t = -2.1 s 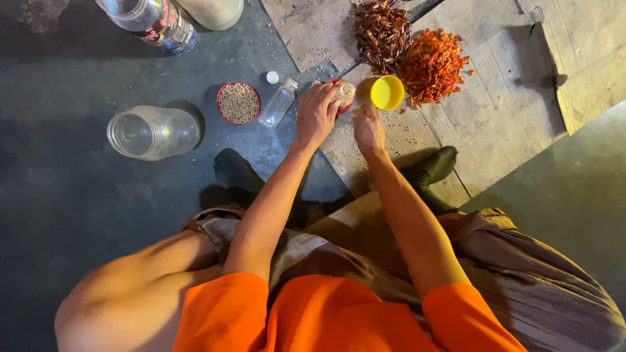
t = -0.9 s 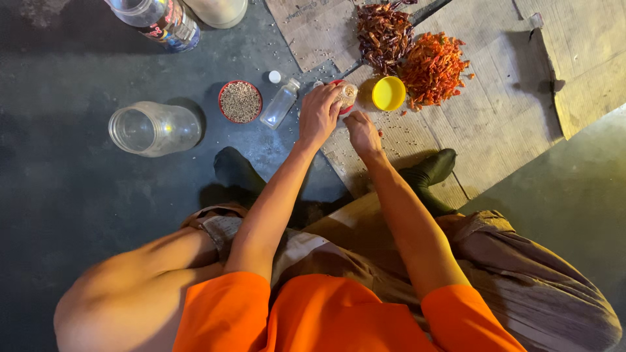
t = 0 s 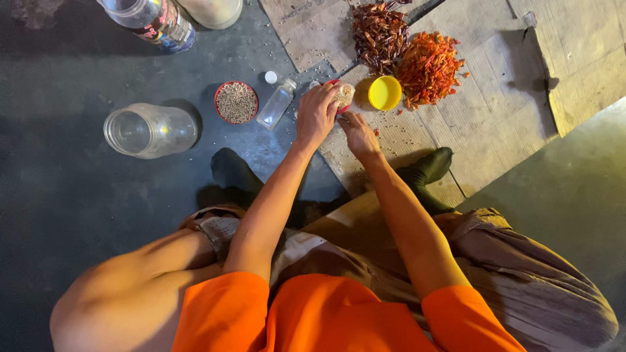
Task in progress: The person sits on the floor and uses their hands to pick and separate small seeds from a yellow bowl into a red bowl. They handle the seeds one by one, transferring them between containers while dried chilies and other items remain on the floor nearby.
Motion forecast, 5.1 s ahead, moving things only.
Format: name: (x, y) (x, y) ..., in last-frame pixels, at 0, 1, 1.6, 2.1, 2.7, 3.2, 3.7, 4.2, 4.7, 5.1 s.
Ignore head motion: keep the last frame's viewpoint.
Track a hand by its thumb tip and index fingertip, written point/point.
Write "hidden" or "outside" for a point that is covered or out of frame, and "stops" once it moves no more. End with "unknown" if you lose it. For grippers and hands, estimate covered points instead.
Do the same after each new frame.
right hand: (347, 129)/(339, 120) (345, 136)/(339, 129) (342, 136)/(343, 136) (343, 134)/(345, 131) (354, 93)/(358, 90) (351, 94)/(352, 89) (349, 93)/(348, 89) (352, 92)/(351, 88) (360, 122)/(358, 114) (359, 134)/(352, 124)

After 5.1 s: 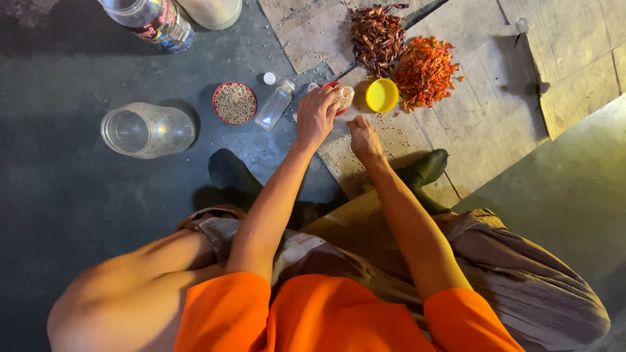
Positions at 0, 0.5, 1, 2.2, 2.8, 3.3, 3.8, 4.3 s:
right hand: (356, 133)/(348, 124) (360, 132)/(351, 125) (351, 133)/(346, 127) (345, 137)/(345, 137) (353, 124)/(353, 124) (352, 95)/(354, 90) (354, 95)/(351, 89) (357, 91)/(357, 86)

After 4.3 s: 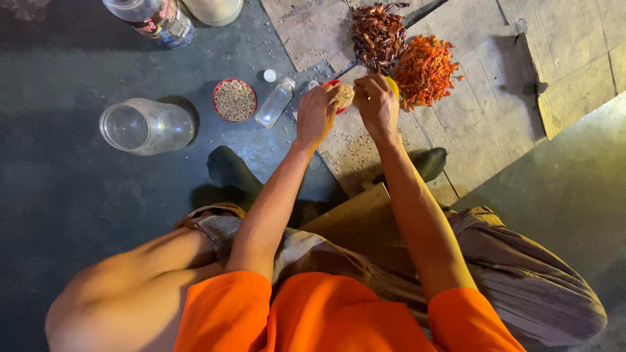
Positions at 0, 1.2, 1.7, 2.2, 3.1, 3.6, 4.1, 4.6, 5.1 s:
right hand: (358, 88)/(358, 83) (350, 139)/(350, 140) (353, 142)/(349, 134) (353, 145)/(347, 142) (357, 142)/(350, 137) (351, 149)/(346, 141) stops

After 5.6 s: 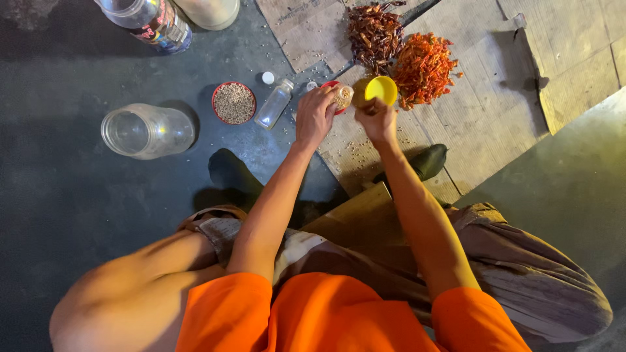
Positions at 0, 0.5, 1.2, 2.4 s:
yellow plastic lid: (380, 91) (380, 91) (380, 91) (399, 88)
right hand: (357, 110)/(360, 108) (351, 95)/(354, 91) (354, 93)/(353, 87) (399, 110)/(400, 102)

